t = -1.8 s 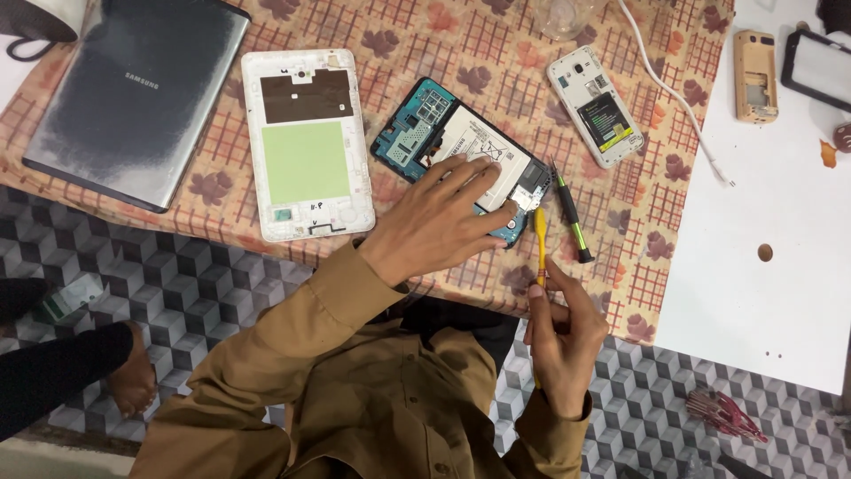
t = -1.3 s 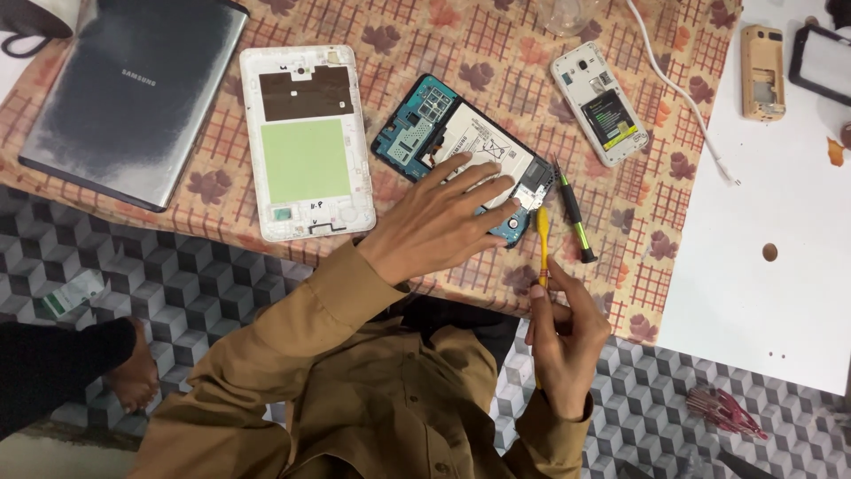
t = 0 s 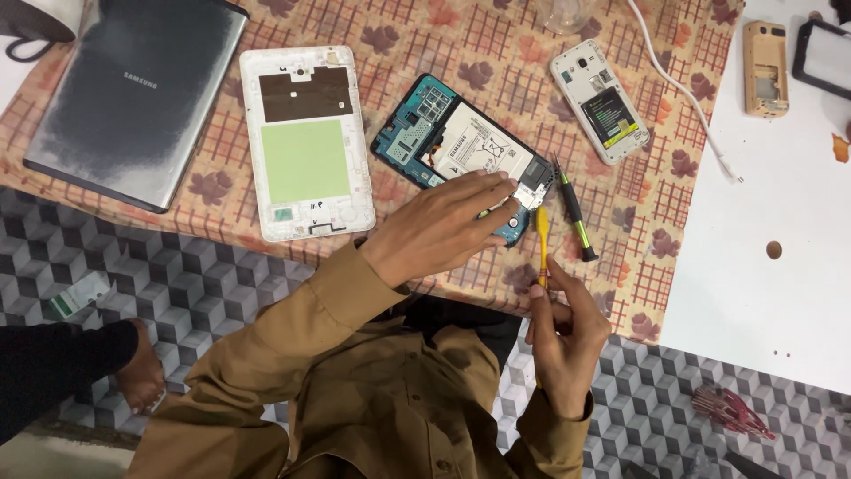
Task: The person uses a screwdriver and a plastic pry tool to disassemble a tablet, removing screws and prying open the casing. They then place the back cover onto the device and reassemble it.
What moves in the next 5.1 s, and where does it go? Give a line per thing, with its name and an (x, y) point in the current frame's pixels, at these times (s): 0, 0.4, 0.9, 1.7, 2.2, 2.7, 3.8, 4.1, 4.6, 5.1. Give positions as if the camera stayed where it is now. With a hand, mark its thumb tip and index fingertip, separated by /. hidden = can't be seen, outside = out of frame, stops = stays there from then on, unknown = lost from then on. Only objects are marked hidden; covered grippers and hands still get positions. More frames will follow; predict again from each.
yellow and purple toothbrush: (544, 273) (544, 273) (542, 274) (541, 276) (516, 248) (511, 240) (610, 230) (638, 202) (642, 209) (642, 209)
left hand: (501, 246)/(510, 203) (500, 245)/(510, 204) (498, 246)/(508, 208) (498, 245)/(506, 204) (497, 245)/(501, 185) (498, 243)/(492, 162) (494, 240)/(507, 190) stops
right hand: (536, 288)/(547, 258) (537, 287)/(548, 259) (536, 289)/(546, 261) (535, 287)/(545, 258) (511, 270)/(520, 238) (509, 263)/(514, 228) (601, 243)/(622, 220) (635, 207)/(651, 188) (549, 226)/(517, 196) (538, 227)/(516, 202)

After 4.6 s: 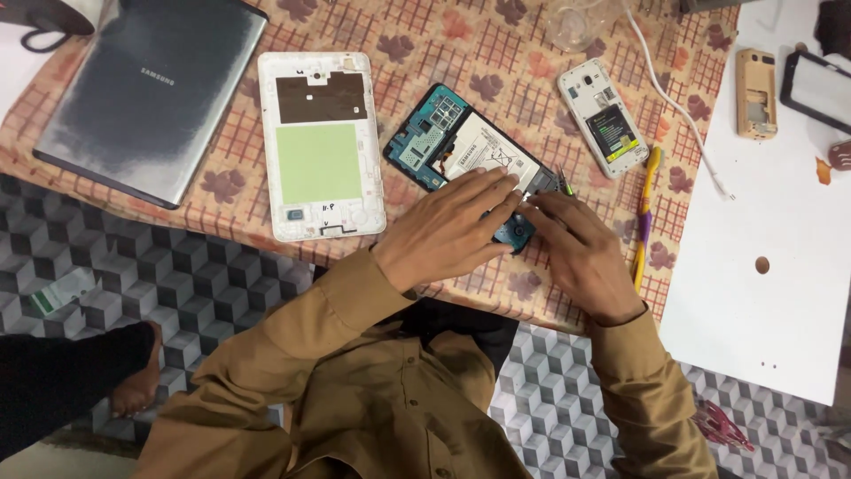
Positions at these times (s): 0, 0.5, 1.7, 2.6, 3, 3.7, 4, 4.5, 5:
right hand: (556, 236)/(526, 205) (545, 237)/(525, 211) (562, 232)/(531, 210) (539, 244)/(528, 225) (556, 235)/(531, 220) (566, 228)/(526, 214) (550, 231)/(525, 214) (541, 238)/(523, 214) (562, 232)/(532, 215)

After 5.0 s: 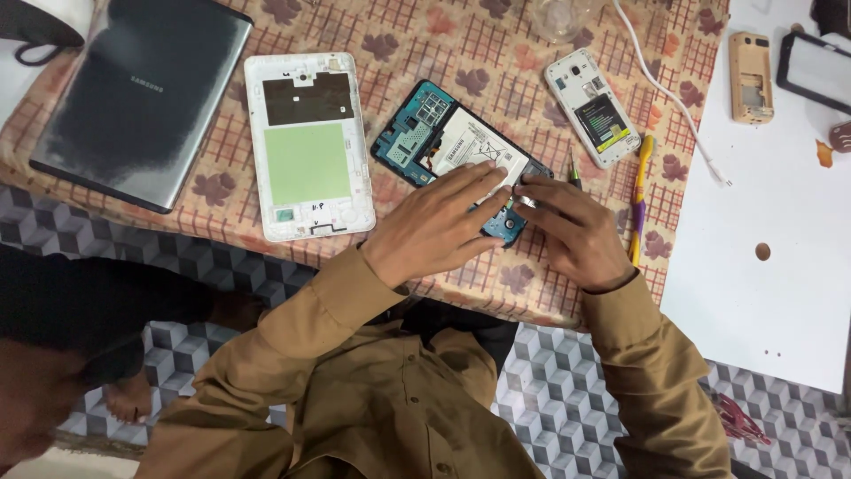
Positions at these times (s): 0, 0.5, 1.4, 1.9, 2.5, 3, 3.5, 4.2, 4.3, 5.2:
opened tablet with exposed battery and blue circuit board: (461, 162) (459, 165) (461, 166) (461, 161) (472, 171) (466, 183) stops
left hand: (493, 246)/(500, 195) (494, 247)/(500, 194) (497, 245)/(500, 193) (477, 260)/(499, 202) (424, 207)/(453, 106) (444, 236)/(481, 134) (504, 224)/(510, 212) (499, 246)/(525, 192) (481, 226)/(496, 164) (406, 218)/(415, 164)
right hand: (550, 224)/(519, 208) (544, 222)/(512, 211) (539, 231)/(514, 210) (507, 244)/(525, 199) (515, 252)/(541, 168) (529, 250)/(542, 214) (537, 249)/(532, 222) (538, 251)/(531, 226) (536, 252)/(530, 227) (493, 254)/(497, 227)

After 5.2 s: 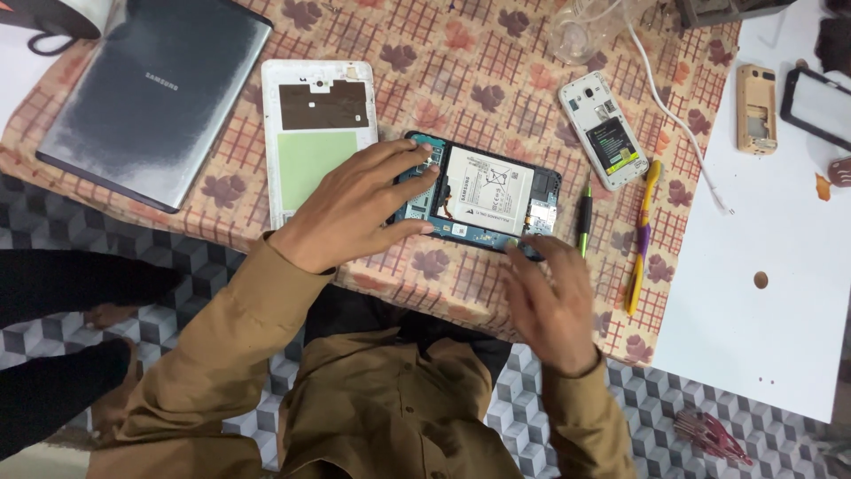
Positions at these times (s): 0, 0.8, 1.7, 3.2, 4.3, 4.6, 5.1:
left hand: (417, 229)/(428, 176) (417, 229)/(429, 175) (420, 219)/(440, 191) (436, 242)/(442, 205) (434, 239)/(442, 207) stops
right hand: (503, 269)/(509, 242) (442, 242)/(427, 211) (457, 244)/(448, 215) (458, 227)/(461, 224) (473, 251)/(454, 223) (470, 257)/(450, 231) (459, 258)/(447, 231)

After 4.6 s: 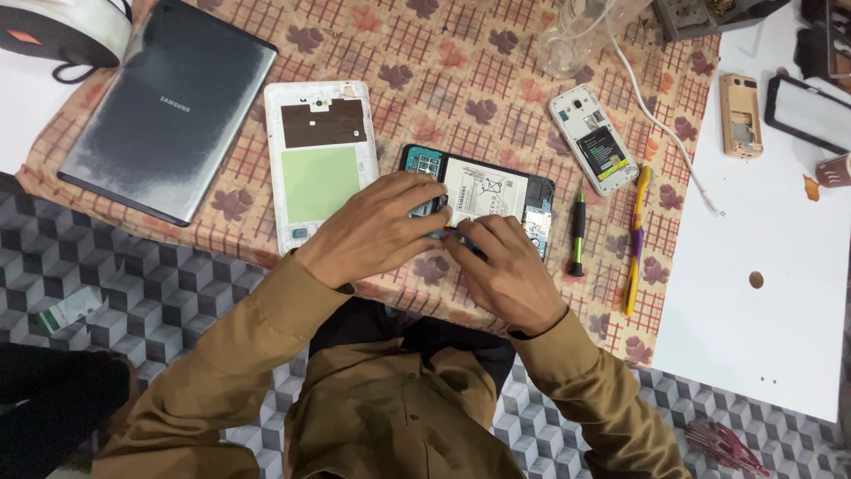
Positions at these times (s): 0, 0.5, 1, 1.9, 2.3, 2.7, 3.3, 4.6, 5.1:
opened tablet with exposed battery and blue circuit board: (475, 200) (480, 204) (478, 206) (478, 201) (480, 202) (479, 202) (480, 211) (492, 242) (492, 242)
white tablet back cover: (323, 166) (323, 166) (323, 166) (323, 166) (323, 166) (323, 166) (323, 166) (427, 135) (572, 173)
left hand: (434, 244)/(439, 218) (433, 246)/(440, 218) (435, 245)/(443, 216) (440, 244)/(444, 217) (440, 244)/(442, 217) (440, 242)/(444, 217) (402, 270)/(405, 189) (283, 162)/(305, 146) (446, 264)/(445, 267)
right hand: (470, 265)/(450, 240) (460, 266)/(447, 240) (466, 262)/(450, 241) (544, 258)/(551, 231) (524, 261)/(537, 225) (510, 260)/(529, 233) (504, 261)/(533, 233) (540, 254)/(552, 210) (616, 209)/(613, 163)

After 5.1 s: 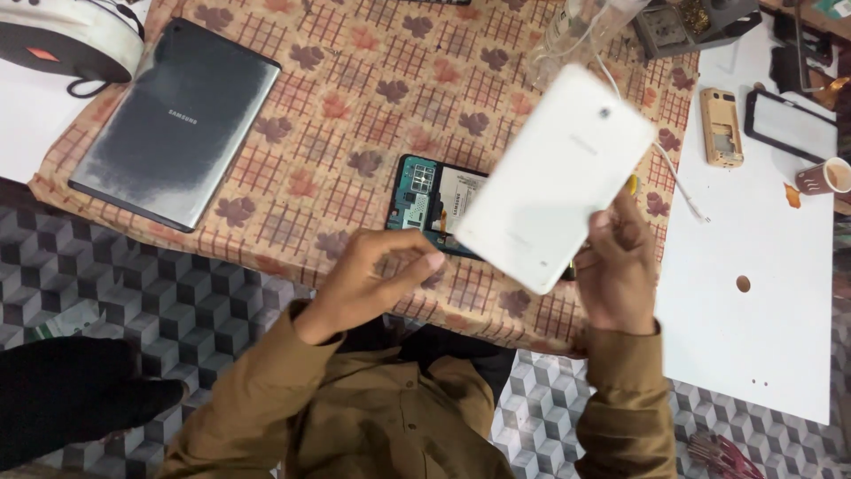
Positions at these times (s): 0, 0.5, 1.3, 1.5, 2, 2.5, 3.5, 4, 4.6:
opened tablet with exposed battery and blue circuit board: (445, 208) (417, 176) (463, 244) (464, 245) hidden hidden hidden hidden hidden
white tablet back cover: (556, 178) (482, 237) (467, 202) stops
left hand: (438, 265)/(438, 270) (421, 291)/(425, 146) (419, 252)/(440, 151) (418, 255)/(443, 151) (422, 253)/(446, 162) (424, 249)/(437, 172) (423, 249)/(455, 200) (425, 243)/(457, 195) (430, 245)/(459, 198)
right hand: (597, 209)/(594, 168) (520, 206)/(489, 183) (513, 274)/(517, 187) (516, 275)/(522, 187) (522, 275)/(531, 193) (525, 268)/(526, 206) (511, 268)/(516, 208) (520, 263)/(516, 223) (514, 268)/(514, 225)

